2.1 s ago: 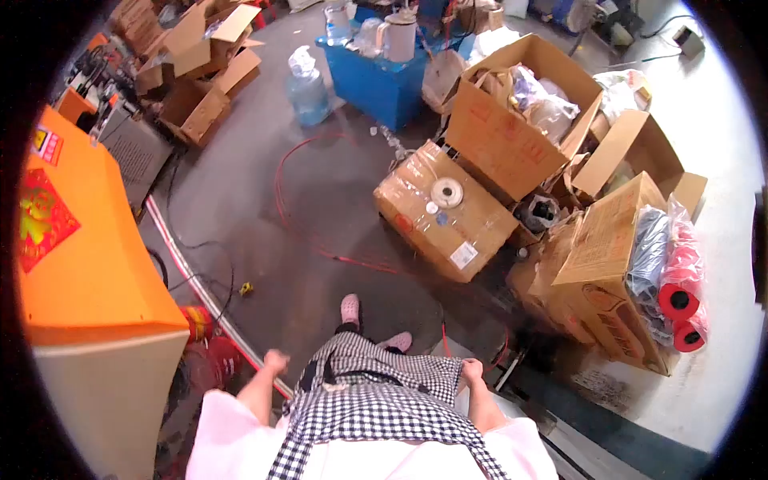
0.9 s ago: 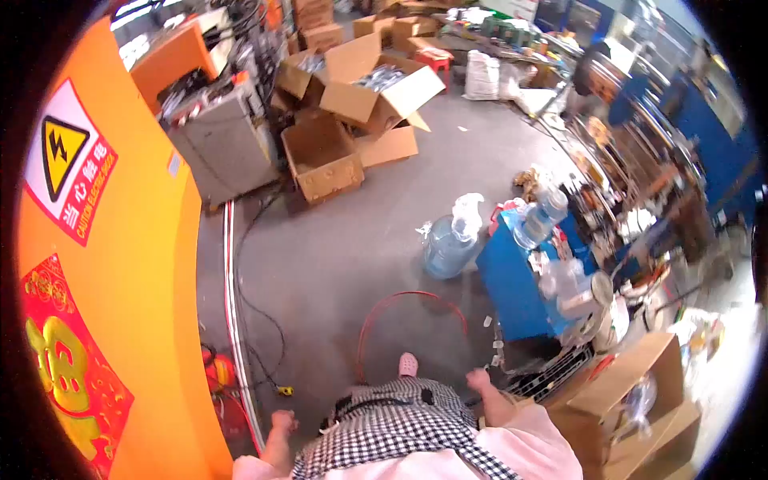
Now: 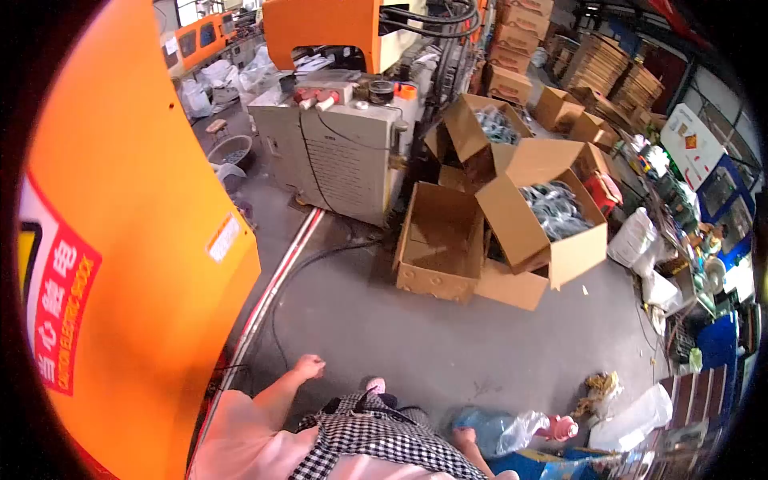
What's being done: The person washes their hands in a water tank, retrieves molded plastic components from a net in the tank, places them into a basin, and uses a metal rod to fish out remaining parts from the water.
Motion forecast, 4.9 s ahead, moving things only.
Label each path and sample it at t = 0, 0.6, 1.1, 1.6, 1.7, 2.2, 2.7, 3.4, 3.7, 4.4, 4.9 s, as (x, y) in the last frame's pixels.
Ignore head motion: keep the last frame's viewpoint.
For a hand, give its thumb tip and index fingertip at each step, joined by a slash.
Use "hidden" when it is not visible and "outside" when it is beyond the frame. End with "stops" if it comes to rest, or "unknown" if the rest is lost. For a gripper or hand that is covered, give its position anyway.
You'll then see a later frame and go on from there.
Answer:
left hand: (323, 366)/(322, 368) (317, 371)/(318, 372) (307, 354)/(311, 355) (290, 279)/(293, 282) (278, 264)/(281, 269) (218, 237)/(218, 238) (190, 189)/(191, 189) (188, 161)/(187, 160) (188, 164)/(190, 166) (200, 142)/(200, 142) (206, 117)/(207, 116)
right hand: (449, 435)/(453, 434) (460, 286)/(463, 289) (348, 224)/(349, 221) (310, 172)/(310, 171) (298, 167)/(299, 165) (254, 162)/(257, 162) (226, 148)/(228, 149) (234, 119)/(237, 120) (234, 115)/(236, 116) (254, 92)/(256, 92) (264, 91)/(267, 91)

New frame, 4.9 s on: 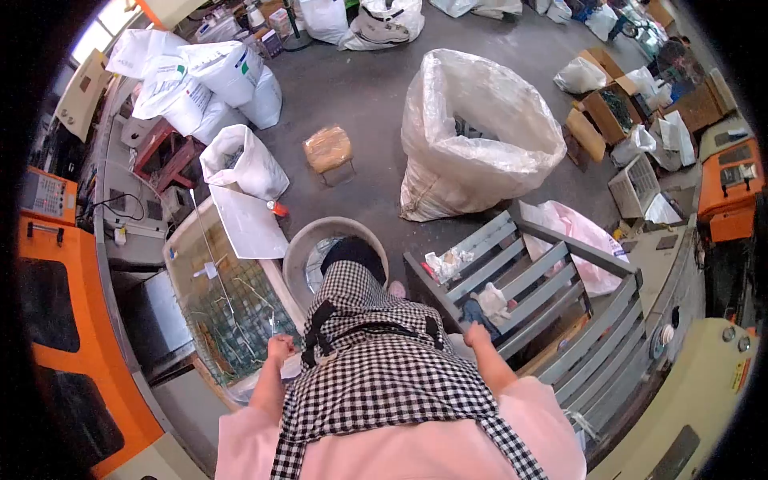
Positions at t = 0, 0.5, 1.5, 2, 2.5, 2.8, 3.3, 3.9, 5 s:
left hand: (289, 340)/(291, 340) (299, 280)/(299, 283) (290, 142)/(290, 143) (302, 87)/(303, 88) (290, 53)/(289, 55) (290, 65)/(290, 67) (305, 93)/(307, 96) (251, 122)/(255, 123) (245, 90)/(248, 87)
right hand: (468, 334)/(473, 326) (465, 324)/(469, 321) (417, 98)/(424, 100) (388, 64)/(392, 64) (375, 20)/(379, 22) (362, 30)/(365, 33) (303, 35)/(303, 36) (208, 106)/(207, 109) (198, 200)/(198, 204)

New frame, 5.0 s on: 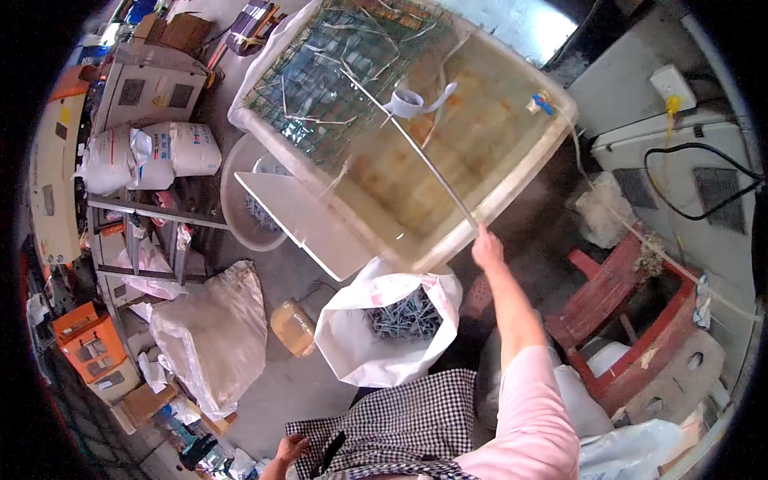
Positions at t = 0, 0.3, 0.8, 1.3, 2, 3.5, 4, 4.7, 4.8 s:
long thin metal rod: (412, 144) (412, 194) (467, 226) (488, 238) (435, 203) (455, 216) (449, 209) (430, 234) (430, 235)
gray molded plastic part: (410, 103) (410, 103) (425, 120) (399, 128) (376, 123) hidden hidden hidden hidden
gray molded plastic part: hidden (356, 130) (356, 130) (356, 130) (356, 130) (304, 150) (282, 140) (256, 165) (250, 173)
left hand: (307, 439)/(307, 442) (308, 430)/(308, 430) (297, 426)/(299, 426) (302, 423)/(304, 425) (301, 427)/(303, 428) (310, 420)/(311, 421) stops
right hand: (476, 237)/(481, 226) (491, 314)/(496, 297) (539, 346)/(548, 322) (560, 359)/(570, 334) (496, 282)/(502, 266) (510, 300)/(512, 285) (507, 309)/(512, 294) (513, 358)/(518, 337) (511, 356)/(517, 335)

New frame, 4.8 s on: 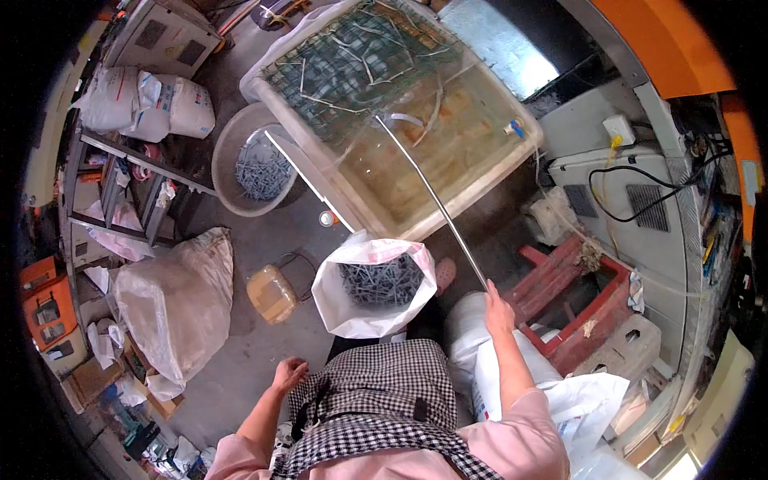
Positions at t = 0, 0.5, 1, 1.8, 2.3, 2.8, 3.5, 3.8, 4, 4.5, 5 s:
long thin metal rod: (437, 200) (443, 197) (424, 153) (425, 152) (443, 168) (415, 168) (406, 179) (386, 172) (377, 166) (400, 178) (421, 205)
left hand: (305, 364)/(305, 366) (309, 366)/(309, 367) (313, 365)/(314, 368) (321, 364)/(320, 366) (324, 362)/(324, 364) (326, 365)/(325, 367) (325, 364)/(326, 366) (325, 367)/(325, 368) (322, 366)/(323, 367) (325, 354)/(326, 355) (328, 326)/(327, 326)
right hand: (488, 295)/(491, 280) (477, 256)/(480, 247) (447, 202)/(450, 195) (448, 205)/(452, 199) (480, 231)/(482, 223) (452, 219)/(453, 213) (455, 229)/(455, 223) (431, 217)/(433, 210) (417, 208)/(418, 203) (447, 234)/(448, 225) (483, 290)/(484, 282)

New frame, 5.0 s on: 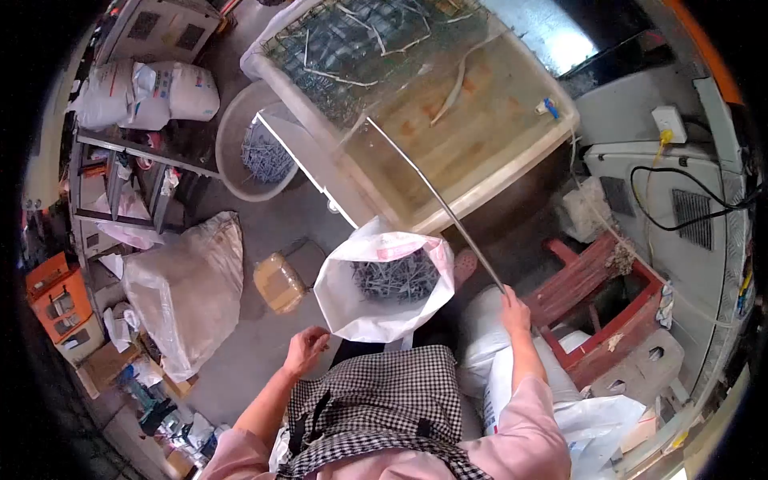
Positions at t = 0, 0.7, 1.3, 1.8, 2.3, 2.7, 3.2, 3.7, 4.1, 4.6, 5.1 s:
long thin metal rod: (438, 198) (400, 179) stops
left hand: (326, 338)/(327, 337) (408, 253)/(404, 254) (430, 153)/(428, 160) (468, 153)/(468, 141) (448, 150)/(457, 153) (464, 141)/(462, 133) (428, 132)/(421, 137) (471, 142)/(470, 136) (467, 138)/(452, 136) (416, 147)/(416, 157) (457, 128)/(460, 134)
right hand: (506, 298)/(508, 288) (469, 264)/(471, 255) (501, 172)/(479, 163) (493, 144)/(466, 139) (492, 150)/(464, 143) (492, 143)/(466, 132) (503, 154)/(471, 140) (473, 140)/(457, 132) (444, 146)/(449, 130) (485, 161)/(464, 150) (465, 127)/(454, 122)

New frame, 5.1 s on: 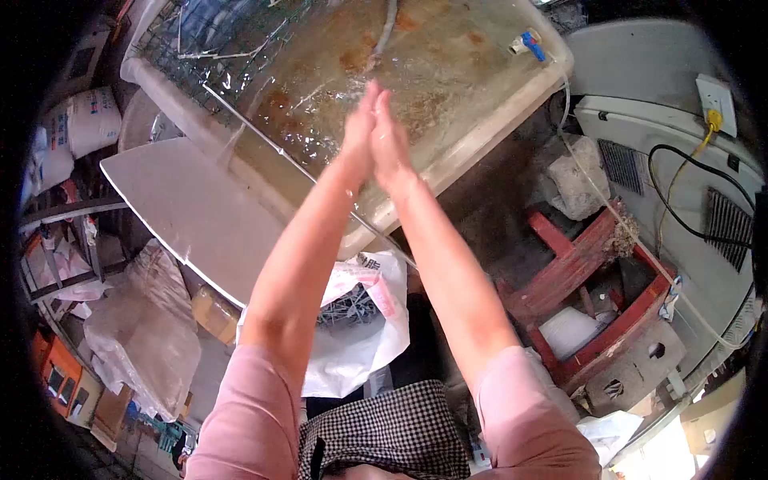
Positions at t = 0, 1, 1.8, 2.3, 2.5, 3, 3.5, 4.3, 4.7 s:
left hand: (378, 93)/(388, 99) (339, 135)/(341, 138) (348, 130)/(370, 129) (420, 55)/(403, 36) (322, 22)/(359, 22) unknown
right hand: (389, 92)/(373, 83) (410, 123)/(407, 124) (441, 133)/(401, 124) (436, 34)/(401, 35) (283, 2)/(262, 54) unknown

